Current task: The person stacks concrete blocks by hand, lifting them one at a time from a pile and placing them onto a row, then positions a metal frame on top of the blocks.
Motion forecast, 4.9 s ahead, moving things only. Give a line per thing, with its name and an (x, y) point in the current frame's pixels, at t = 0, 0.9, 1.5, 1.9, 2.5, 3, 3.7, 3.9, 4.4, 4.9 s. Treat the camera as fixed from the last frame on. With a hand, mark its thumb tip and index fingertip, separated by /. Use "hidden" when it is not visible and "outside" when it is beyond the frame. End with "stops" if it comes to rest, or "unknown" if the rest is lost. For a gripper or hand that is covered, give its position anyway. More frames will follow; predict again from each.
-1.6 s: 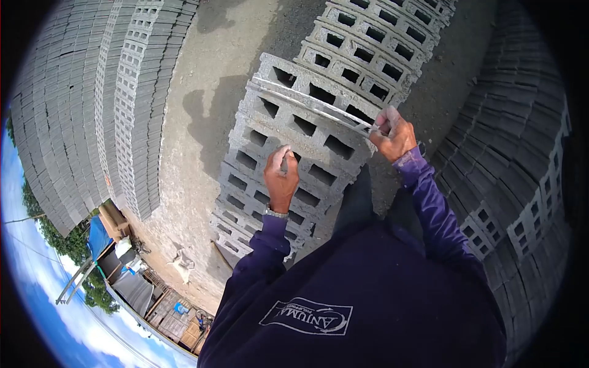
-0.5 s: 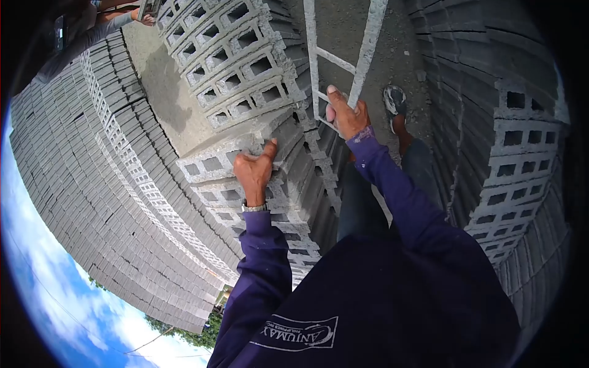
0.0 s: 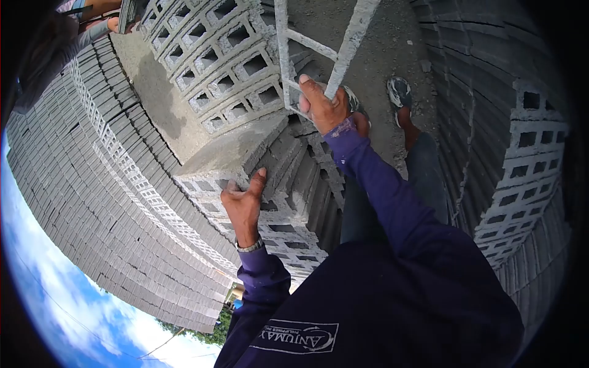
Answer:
ladder-shaped metal frame: (313, 45) (282, 66) (282, 65) (400, 69) (373, 118) (339, 104) (398, 153) (380, 155) (391, 163) (368, 149)
gray hollow concrete block: (221, 207) (221, 207) (221, 207) (221, 207) (233, 211) (234, 211) (233, 205) stops
left hand: (261, 169)/(253, 177) (261, 171)/(253, 180) (264, 170)/(251, 179) (238, 196)/(231, 193) (289, 206)/(284, 208) (287, 211)/(282, 208) (312, 221)/(291, 224) (312, 214)/(289, 224) (302, 235)/(294, 229) (301, 235)/(288, 230)
right hand: (302, 81)/(306, 106) (291, 91)/(296, 109) (299, 88)/(308, 110) (391, 101)/(396, 126) (360, 149)/(360, 170) (332, 137)/(332, 154) (375, 178)/(368, 196) (362, 179)/(359, 196) (364, 184)/(357, 203) (345, 171)/(343, 187)

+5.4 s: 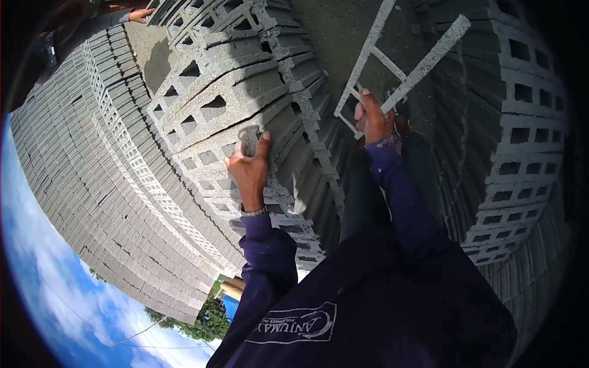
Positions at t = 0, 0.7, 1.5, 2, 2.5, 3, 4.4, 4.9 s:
ladder-shaped metal frame: (389, 63) (384, 104) (327, 85) (397, 103) (382, 129) (340, 128) (413, 167) (392, 173)
left hand: (266, 139)/(254, 149) (276, 179)/(270, 187) (272, 183)/(265, 183) (269, 200)/(256, 195) (299, 208)/(283, 215) (295, 215)/(287, 214) (317, 219)/(300, 225) (306, 236)/(297, 232)
right hand: (364, 91)/(364, 115) (355, 129)/(353, 151) (318, 114)/(319, 133) (376, 130)/(372, 150) (365, 157)/(362, 178) (334, 151)/(334, 167) (392, 188)/(387, 203) (363, 192)/(357, 207)

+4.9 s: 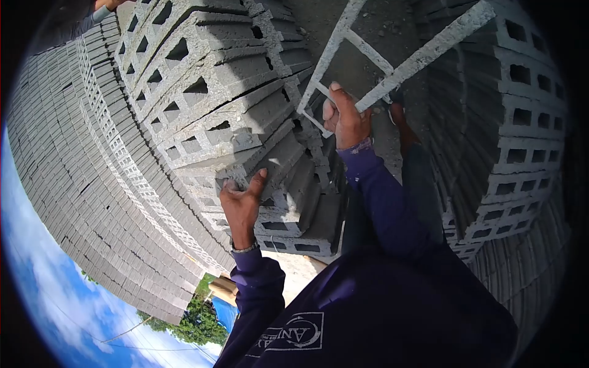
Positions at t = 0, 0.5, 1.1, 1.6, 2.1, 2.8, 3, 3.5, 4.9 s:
ladder-shaped metal frame: (370, 52) (408, 56) (403, 96) (399, 108) (396, 113) (387, 144) (393, 146) (364, 140) (273, 175)
gray hollow concrete block: (206, 180) (217, 173) stops
gray hollow concrete block: (219, 202) (219, 202) (230, 206) (233, 217) (229, 211) (231, 200) stops
gray hollow concrete block: (226, 222) (226, 222) (226, 222) (226, 222) (226, 222) (247, 226) (247, 233) (250, 234) (247, 227)
left hand: (260, 171)/(251, 171) (278, 163)/(266, 168) (294, 188)/(274, 199) (285, 213)/(277, 220) (286, 208)/(275, 205) (306, 219)/(291, 223) (299, 234)/(291, 235) (299, 235)/(291, 238) (269, 261)/(270, 257)
right hand: (334, 84)/(329, 114) (381, 92)/(377, 118) (382, 141)/(379, 160) (368, 157)/(360, 175) (371, 158)/(362, 176) (371, 185)/(363, 201) (374, 186)/(366, 201) (356, 182)/(351, 196) (291, 268)/(305, 253)

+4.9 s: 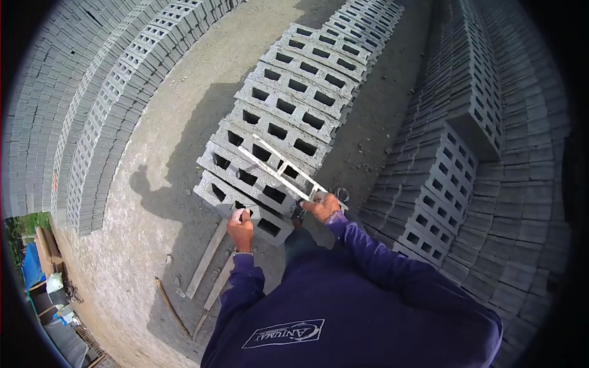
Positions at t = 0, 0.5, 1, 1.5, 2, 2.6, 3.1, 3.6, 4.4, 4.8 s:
ladder-shaped metal frame: (282, 168) (386, 147) (497, 92) (487, 95) stops
thin metal strip: hidden (426, 152) (372, 82) outside hidden hidden hidden hidden hidden hidden
gray hollow concrete block: (328, 40) (328, 40) (328, 40) (328, 40) (327, 42) (359, 34) (415, 62) (481, 140) (482, 149) (486, 147)
left hand: (246, 211)/(245, 211) (428, 152)/(418, 151) (346, 14)/(339, 18) outside (301, 33)/(283, 34) (336, 18)/(325, 16) (392, 37)/(382, 33) (465, 119)/(459, 118) (466, 110)/(456, 110) (305, 36)/(291, 34)
right hand: (305, 206)/(313, 205) (404, 176)/(406, 182) (499, 107)/(504, 114) (394, 53)/(391, 56) (356, 42)/(359, 47) (358, 47)/(364, 65) (417, 73)/(419, 85) (485, 146)/(488, 154) (491, 148)/(495, 157) (429, 89)/(428, 92)

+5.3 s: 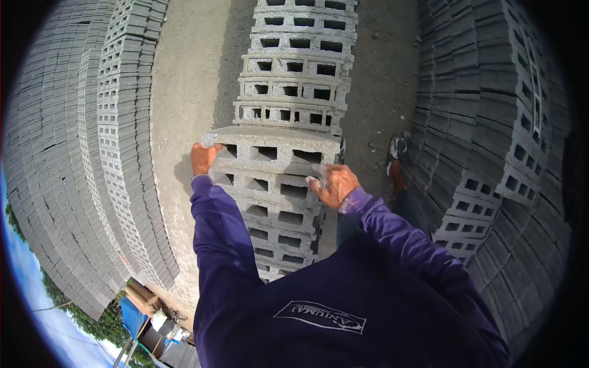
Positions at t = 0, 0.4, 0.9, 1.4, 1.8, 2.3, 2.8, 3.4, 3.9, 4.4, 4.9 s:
gray hollow concrete block: (265, 152) (308, 159) (429, 208) (505, 216) (508, 211) stops
gray hollow concrete block: (258, 184) (258, 184) (258, 184) (258, 184) (258, 184) (258, 184) (258, 177) (286, 193) (398, 236) (486, 238) (496, 233)
left hand: (219, 146)/(208, 150) (269, 164)/(247, 170) (401, 222)/(384, 215) (495, 214)/(479, 215) (499, 209)/(483, 214) (318, 188)/(311, 180) (224, 176)/(213, 173) (236, 206)/(219, 205) (365, 257)/(347, 251) (473, 243)/(456, 245) (483, 239)/(468, 243)
right hand: (310, 181)/(322, 169) (334, 159)/(346, 166) (441, 215)/(443, 210) (511, 223)/(512, 225) (511, 212)/(513, 213) (506, 220)/(506, 215) (304, 226)/(310, 214) (299, 203)/(320, 204) (417, 246)/(420, 246) (494, 246)/(495, 250) (501, 235)/(503, 238)

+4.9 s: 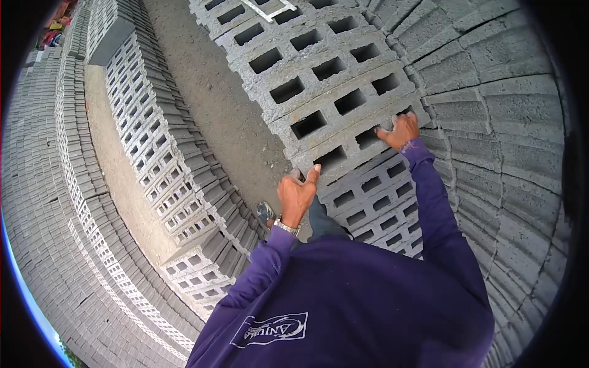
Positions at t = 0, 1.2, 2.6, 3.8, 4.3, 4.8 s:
gray hollow concrete block: (182, 266) (182, 265) (385, 177) (373, 178) stops
gray hollow concrete block: (196, 281) (196, 281) (196, 281) (196, 281) (198, 281) (217, 280)
left hand: (315, 169)/(300, 190) (168, 272)/(168, 275) (337, 204)/(323, 216) (180, 296)/(177, 295) (181, 289)/(180, 291) (192, 303)/(187, 309)
right hand: (380, 132)/(396, 129) (190, 274)/(195, 261) (395, 170)/(407, 167) (251, 297)/(253, 290) (210, 292)/(219, 281) (225, 277)/(235, 273)

